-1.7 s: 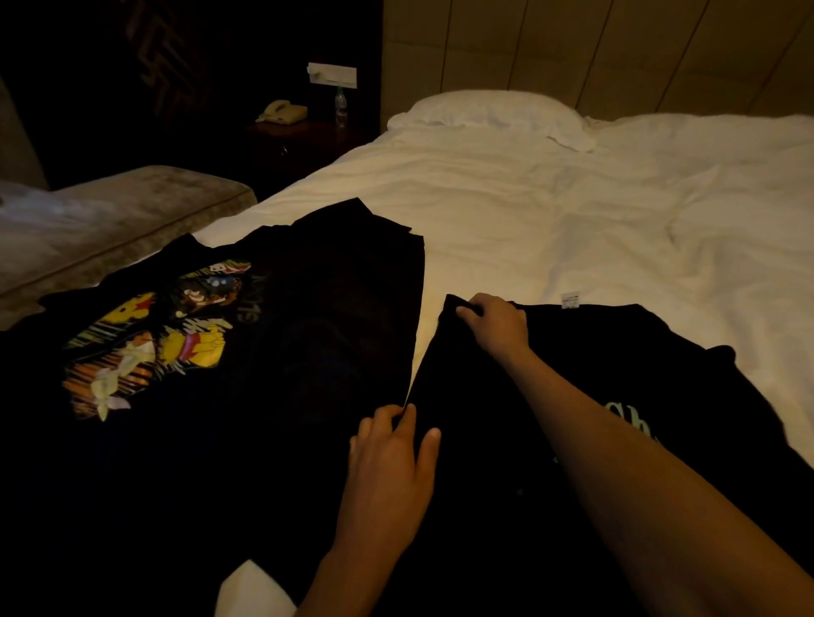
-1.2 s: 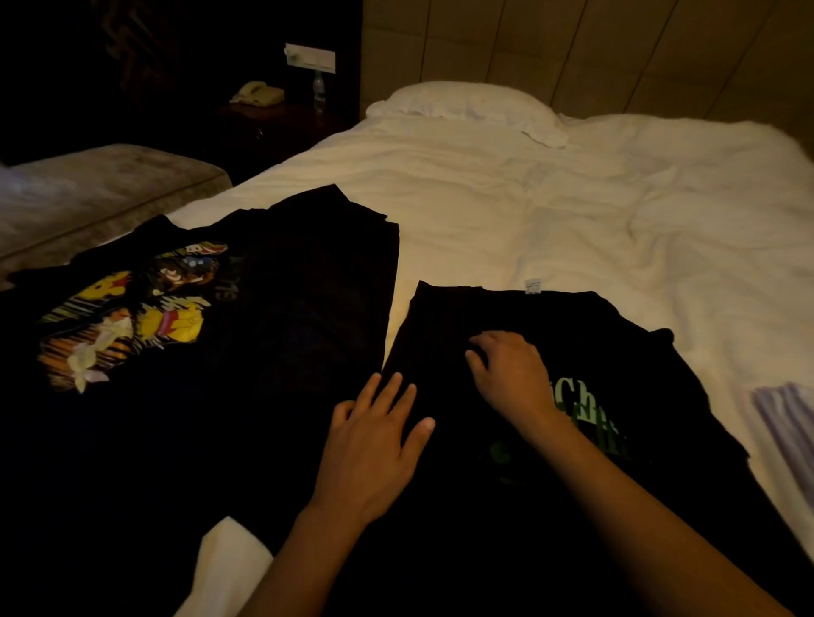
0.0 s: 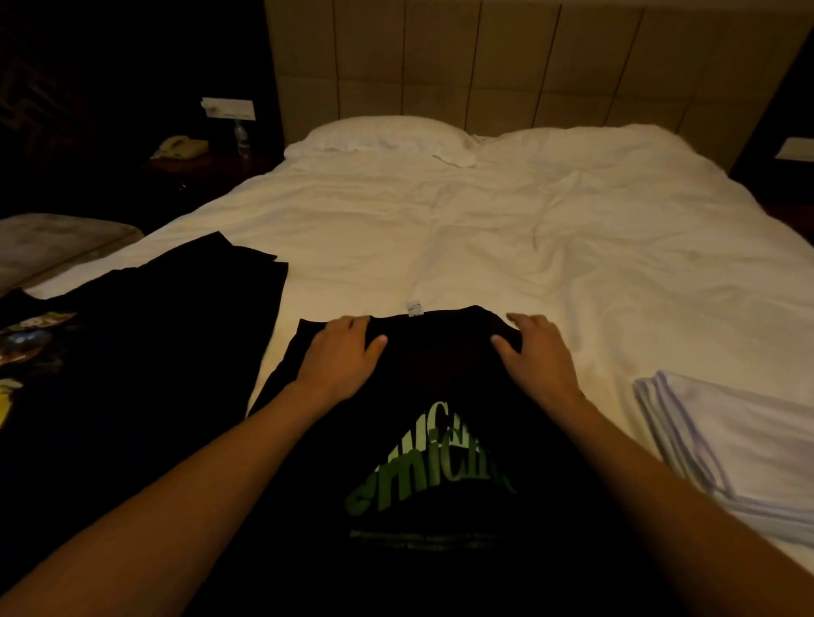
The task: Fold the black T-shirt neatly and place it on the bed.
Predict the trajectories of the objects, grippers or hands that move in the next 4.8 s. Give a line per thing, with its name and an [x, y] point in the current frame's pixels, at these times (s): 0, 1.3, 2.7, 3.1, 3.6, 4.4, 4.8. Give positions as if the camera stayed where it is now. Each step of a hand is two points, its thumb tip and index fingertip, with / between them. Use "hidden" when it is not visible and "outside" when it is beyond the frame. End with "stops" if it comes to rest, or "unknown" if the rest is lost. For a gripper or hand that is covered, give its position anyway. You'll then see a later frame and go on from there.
black T-shirt with green lettering: [426, 471] outside [431, 602] [429, 579] [437, 611] [428, 572] outside
left hand: [383, 335]/[364, 316] [311, 440]/[301, 444] [352, 393]/[329, 412] [352, 382]/[326, 393] [391, 496]/[383, 422] [369, 396]/[346, 406] [356, 374]/[328, 386]
right hand: [494, 336]/[509, 317] [551, 460]/[590, 454] [513, 406]/[539, 419] [508, 401]/[542, 405] [482, 483]/[499, 428] [487, 405]/[514, 406] [545, 378]/[574, 393]

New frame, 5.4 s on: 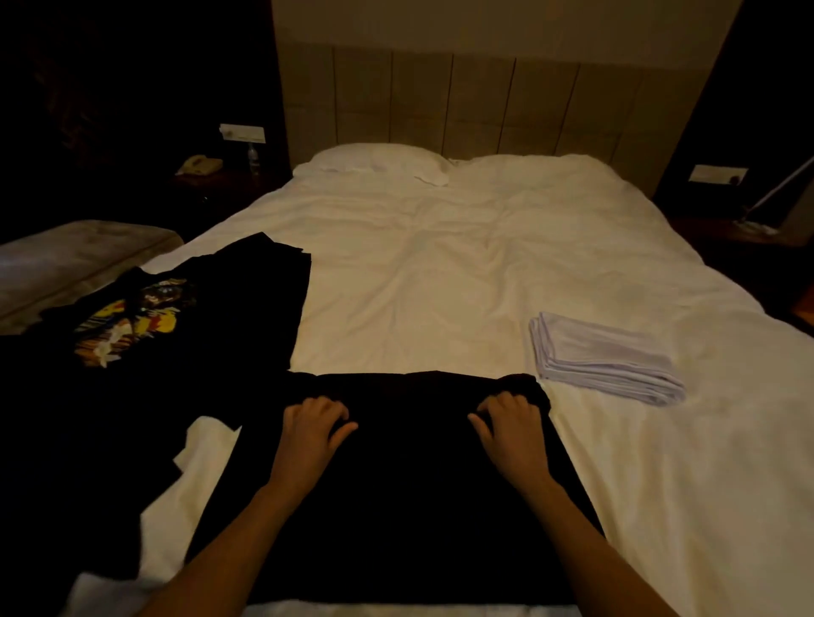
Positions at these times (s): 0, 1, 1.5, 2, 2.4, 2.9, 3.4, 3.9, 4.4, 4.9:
black T-shirt with green lettering: [407, 481] [404, 480] [407, 481] [405, 481] [406, 479] [405, 482] [405, 482] [404, 485] [409, 490] [404, 520]
left hand: [354, 421]/[346, 423] [284, 404]/[309, 400] [279, 372]/[299, 381] [278, 386]/[278, 370] [285, 402]/[275, 366] [336, 416]/[325, 380] [356, 381]/[341, 355] [355, 376]/[339, 381] [338, 390]/[324, 390] [331, 527]/[324, 504]
right hand: [472, 411]/[482, 417] [505, 423]/[506, 419] [522, 394]/[513, 406] [517, 396]/[513, 381] [527, 422]/[518, 382] [472, 415]/[482, 384] [464, 385]/[480, 361] [453, 388]/[474, 382] [483, 394]/[498, 396] [498, 532]/[498, 503]

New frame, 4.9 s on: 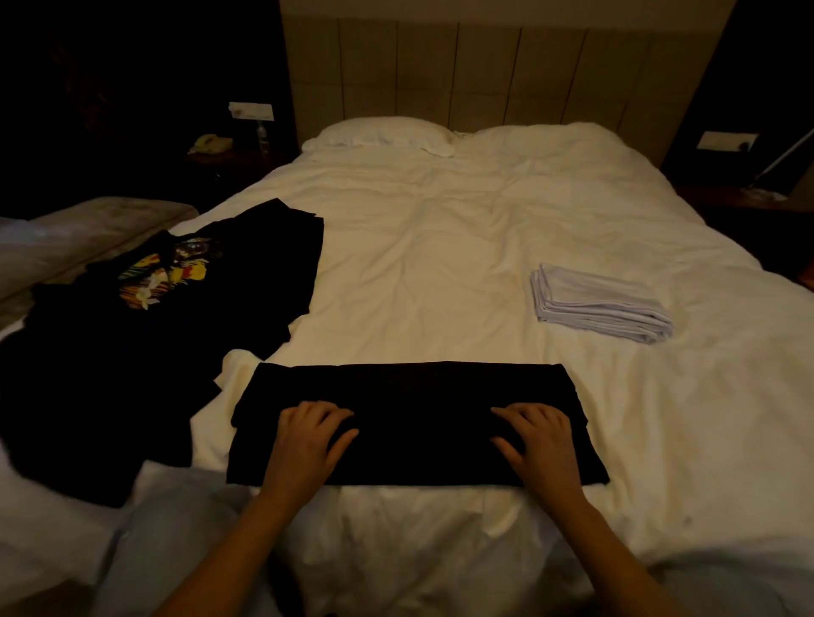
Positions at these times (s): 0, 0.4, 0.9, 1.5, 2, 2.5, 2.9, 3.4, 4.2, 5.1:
black T-shirt with green lettering: [415, 424] [415, 427] [417, 432] [403, 429] [411, 429] [425, 437] [425, 437] [413, 434] stops
left hand: [353, 422]/[345, 412] [359, 441]/[359, 432] [387, 463]/[384, 452] [546, 404]/[537, 380] [558, 382]/[547, 371] [399, 435]/[382, 401] [272, 444]/[250, 428] [244, 464]/[233, 475] [357, 425]/[347, 390] [458, 414]/[440, 384]
right hand: [496, 431]/[496, 413] [508, 448]/[503, 438] [520, 455]/[520, 454] [574, 447]/[594, 436] [589, 446]/[597, 428] [457, 452]/[459, 436] [329, 421]/[340, 385] [262, 391]/[287, 382] [415, 413]/[428, 389] [544, 419]/[551, 421]

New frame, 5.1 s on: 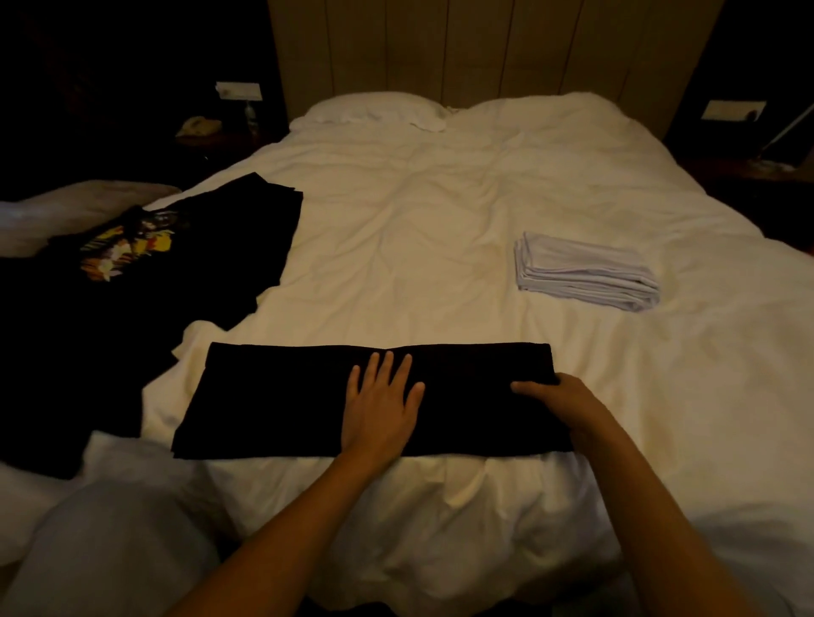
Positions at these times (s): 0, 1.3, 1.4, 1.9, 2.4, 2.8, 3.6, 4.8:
black T-shirt with green lettering: [379, 401] [292, 402] [294, 403] [304, 400] [310, 400] [310, 397] [563, 350] [567, 339]
left hand: [420, 380]/[406, 351] [146, 375]/[191, 370] [148, 378]/[198, 374] [213, 376]/[203, 401] [196, 381]/[188, 393] [214, 380]/[219, 391] [527, 328]/[521, 300] [563, 329]/[552, 306]
right hand: [513, 384]/[523, 388] [219, 354]/[235, 348] [209, 366]/[222, 359] [266, 345]/[276, 330] [339, 364]/[374, 342] [340, 381]/[346, 383] [651, 341]/[645, 343] [626, 319]/[624, 320]

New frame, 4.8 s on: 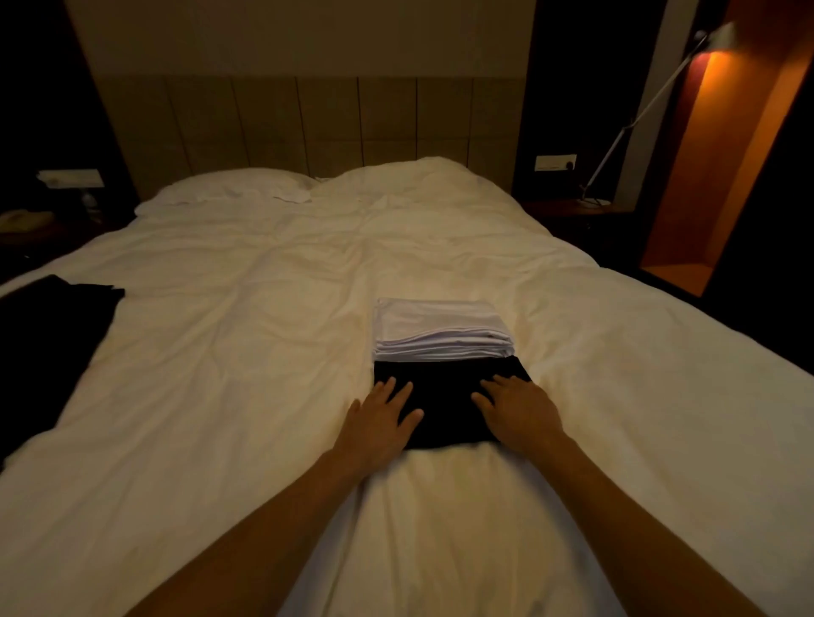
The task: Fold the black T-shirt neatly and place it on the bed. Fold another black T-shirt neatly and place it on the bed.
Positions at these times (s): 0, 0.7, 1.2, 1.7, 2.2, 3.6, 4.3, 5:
black T-shirt with cartoon print: [45, 350] [45, 350] [45, 350] [45, 350] [45, 350] outside outside outside
left hand: [418, 409]/[407, 381] [151, 385]/[153, 341] outside outside outside outside outside outside
right hand: [474, 387]/[482, 381] [253, 375]/[282, 338] outside outside outside outside outside outside

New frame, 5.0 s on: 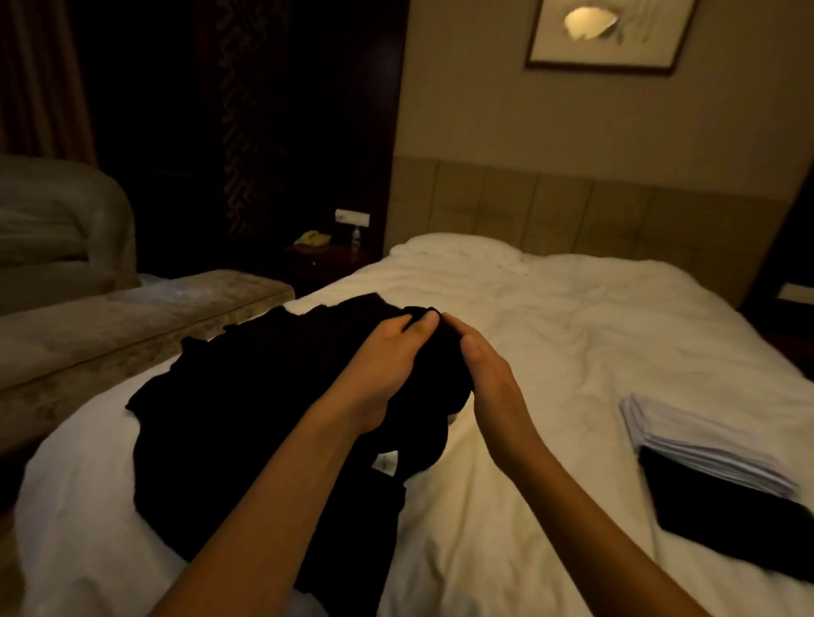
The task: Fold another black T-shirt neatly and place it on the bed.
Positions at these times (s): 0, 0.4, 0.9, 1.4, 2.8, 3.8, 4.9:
black T-shirt with cartoon print: [394, 439] [533, 453] outside outside [718, 414] [752, 359] [768, 433]
left hand: [436, 313]/[455, 327] [638, 234]/[651, 284] outside outside outside outside [668, 39]/[671, 35]
right hand: [460, 334]/[438, 313] [669, 299]/[595, 299] outside outside outside outside outside

